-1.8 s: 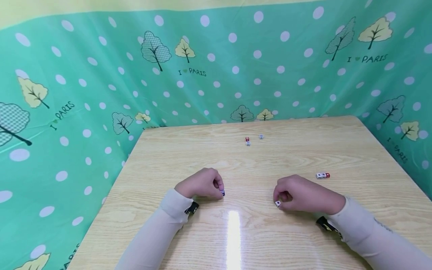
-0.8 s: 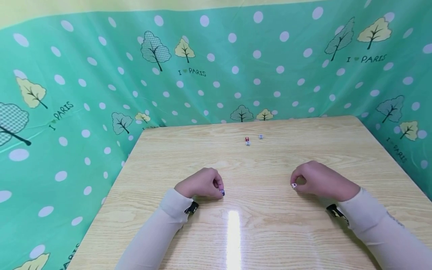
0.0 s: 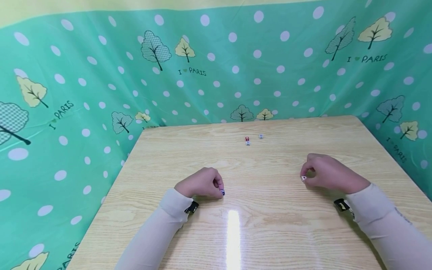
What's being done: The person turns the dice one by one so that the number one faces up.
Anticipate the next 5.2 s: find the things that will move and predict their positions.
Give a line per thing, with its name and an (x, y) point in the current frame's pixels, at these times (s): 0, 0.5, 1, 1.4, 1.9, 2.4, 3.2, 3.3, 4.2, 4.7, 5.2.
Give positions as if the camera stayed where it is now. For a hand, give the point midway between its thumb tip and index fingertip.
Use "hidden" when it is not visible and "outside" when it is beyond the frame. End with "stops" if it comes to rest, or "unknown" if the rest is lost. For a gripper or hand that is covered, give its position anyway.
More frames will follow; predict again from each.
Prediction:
white die: (304, 178) (309, 177) (314, 176) (315, 176) (315, 175) (315, 175) hidden hidden hidden hidden hidden
right hand: (303, 182) (308, 181) (312, 180) (314, 180) (314, 180) (315, 180) (296, 173) (289, 171) (254, 149) (248, 147) (247, 148)

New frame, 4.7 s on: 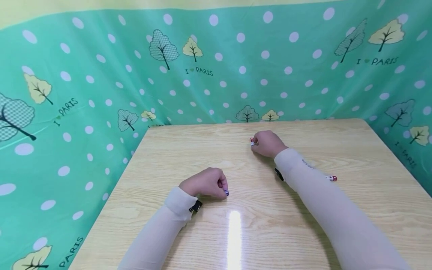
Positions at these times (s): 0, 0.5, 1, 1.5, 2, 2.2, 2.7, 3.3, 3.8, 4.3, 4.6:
white die: (252, 144) (251, 146) (257, 156) (267, 176) (281, 200) (284, 210) (285, 210) (283, 209) (282, 208) stops
right hand: (253, 148) (252, 149) (258, 159) (267, 180) (282, 204) (284, 213) (281, 214) stops

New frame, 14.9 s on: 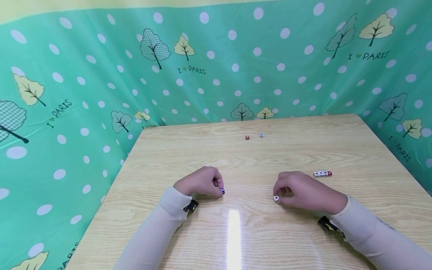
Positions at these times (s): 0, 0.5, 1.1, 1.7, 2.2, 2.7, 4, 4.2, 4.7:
white die: (276, 198) (297, 178) (309, 174) (312, 174) (312, 175) hidden hidden hidden hidden
white die: (261, 135) (261, 135) (261, 135) (261, 135) (261, 135) (261, 135) (261, 139) (263, 146) (273, 181)
right hand: (275, 201) (297, 182) (309, 177) (312, 177) (313, 179) (303, 172) (260, 141) (263, 150) (272, 186)

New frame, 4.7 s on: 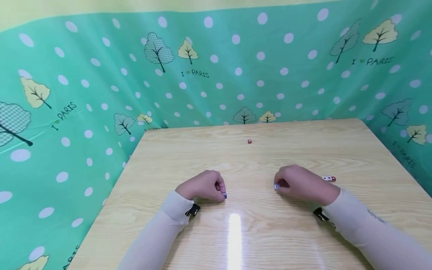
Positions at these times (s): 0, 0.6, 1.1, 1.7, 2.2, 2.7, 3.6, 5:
white die: (277, 186) (278, 209) (278, 209) (275, 209) (273, 213) (274, 212) (274, 211) (273, 208)
right hand: (275, 191) (277, 214) (276, 213) (275, 214) (273, 215) (275, 215) (273, 215) (272, 212)

